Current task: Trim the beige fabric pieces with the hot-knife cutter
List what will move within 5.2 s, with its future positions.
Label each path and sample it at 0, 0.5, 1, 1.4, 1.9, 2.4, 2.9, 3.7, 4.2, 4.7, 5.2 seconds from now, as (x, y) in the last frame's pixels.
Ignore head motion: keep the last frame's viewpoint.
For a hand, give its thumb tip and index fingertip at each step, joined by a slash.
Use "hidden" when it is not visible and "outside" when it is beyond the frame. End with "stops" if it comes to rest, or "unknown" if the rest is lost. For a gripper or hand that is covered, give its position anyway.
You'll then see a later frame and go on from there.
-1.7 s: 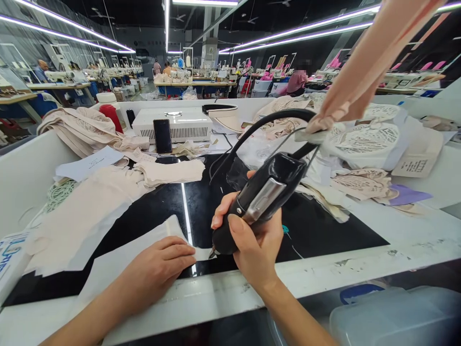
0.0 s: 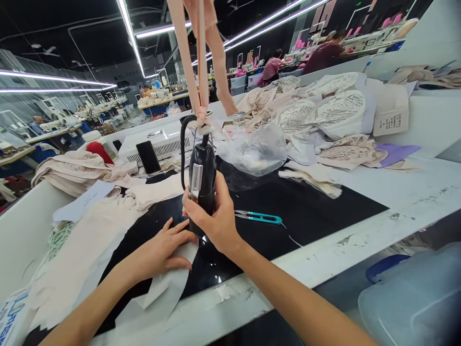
black hot-knife cutter: (202, 181) (201, 186) (202, 189) (200, 194) (197, 197) (202, 195) (207, 200) (217, 200) (221, 199) (202, 183) (183, 180)
pale beige fabric piece: (166, 284) (167, 284) (167, 286) (166, 289) (166, 288) (182, 267) (172, 273) (171, 279) (168, 285) stops
left hand: (191, 265)/(199, 247) (192, 265)/(193, 255) (193, 268)/(195, 254) (193, 276)/(201, 248) (194, 279)/(204, 238) (183, 270)/(189, 272) (163, 256)/(180, 254) (177, 241)/(192, 241) (171, 246)/(187, 244) (170, 249)/(188, 246) (167, 250)/(189, 245)
right hand: (182, 200)/(194, 173) (180, 202)/(193, 175) (177, 206)/(191, 178) (174, 211)/(189, 183) (177, 215)/(186, 190) (183, 208)/(191, 195) (187, 209)/(195, 196) (199, 216)/(207, 195) (201, 218)/(210, 181) (182, 197)/(194, 174) (167, 191)/(178, 182)

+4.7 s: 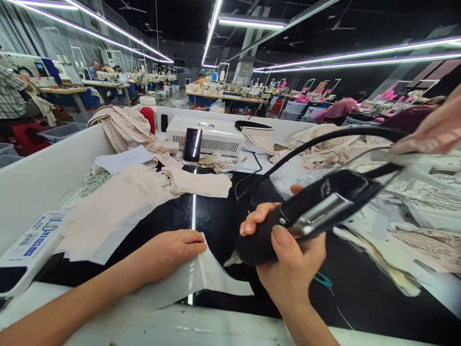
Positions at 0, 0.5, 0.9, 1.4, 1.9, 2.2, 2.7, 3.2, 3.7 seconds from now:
black hot-knife cutter: (306, 215) (259, 193) (255, 193) (266, 202) (279, 208) (276, 213) (270, 213) (321, 239) (335, 257)
pale beige fabric piece: (180, 281) (181, 279) (180, 280) (180, 279) (181, 278) (184, 277) (183, 278) (190, 276) (168, 271)
left hand: (191, 245)/(208, 252) (188, 245)/(210, 251) (190, 245)/(209, 252) (191, 249)/(207, 256) (191, 252)/(209, 258) (193, 260)/(210, 268) (191, 261)/(211, 269) (193, 260)/(215, 268) (212, 288)/(220, 285)
right hand: (268, 217)/(286, 196) (233, 195)/(246, 191) (231, 195)/(244, 193) (237, 205)/(252, 198) (247, 209)/(265, 201) (244, 212)/(266, 201) (238, 214)/(258, 203) (277, 238)/(298, 226) (282, 253)/(307, 236)

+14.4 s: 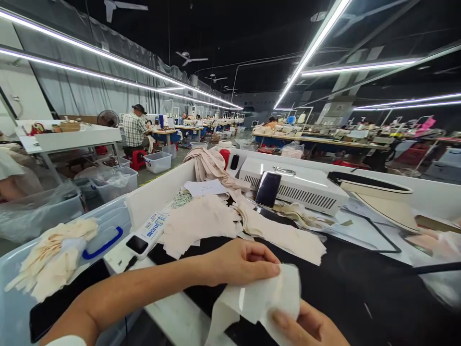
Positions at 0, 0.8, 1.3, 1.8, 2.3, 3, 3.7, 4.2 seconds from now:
pale beige fabric piece: (256, 298) (292, 283) (252, 285) (247, 289) (252, 292) (254, 297) (251, 293) (248, 292)
left hand: (282, 272)/(278, 273) (277, 276)/(271, 281) outside/(275, 330) outside/(284, 345) outside outside outside outside

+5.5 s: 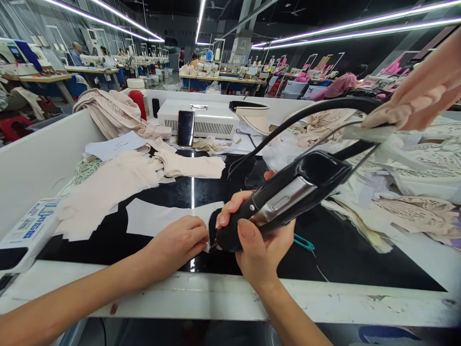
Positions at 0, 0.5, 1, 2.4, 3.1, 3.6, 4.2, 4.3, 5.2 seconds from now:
black hot-knife cutter: (283, 197) (282, 198) (276, 197) (272, 194) (270, 195) (336, 185) (325, 180) stops
pale beige fabric piece: (173, 219) (173, 219) (171, 220) (169, 220) (169, 220) (169, 235) (161, 239) stops
left hand: (206, 240)/(206, 247) (203, 244)/(210, 250) (203, 251)/(208, 248) (203, 251)/(208, 251) (202, 251)/(208, 249) (197, 276)/(201, 275) (217, 246)/(222, 237) stops
right hand: (238, 214)/(260, 189) (238, 214)/(256, 195) (238, 214)/(257, 197) (234, 207)/(254, 193) (231, 205)/(252, 196) (263, 198)/(284, 186) (258, 186)/(283, 181) (258, 186)/(283, 180) (259, 191)/(280, 187)

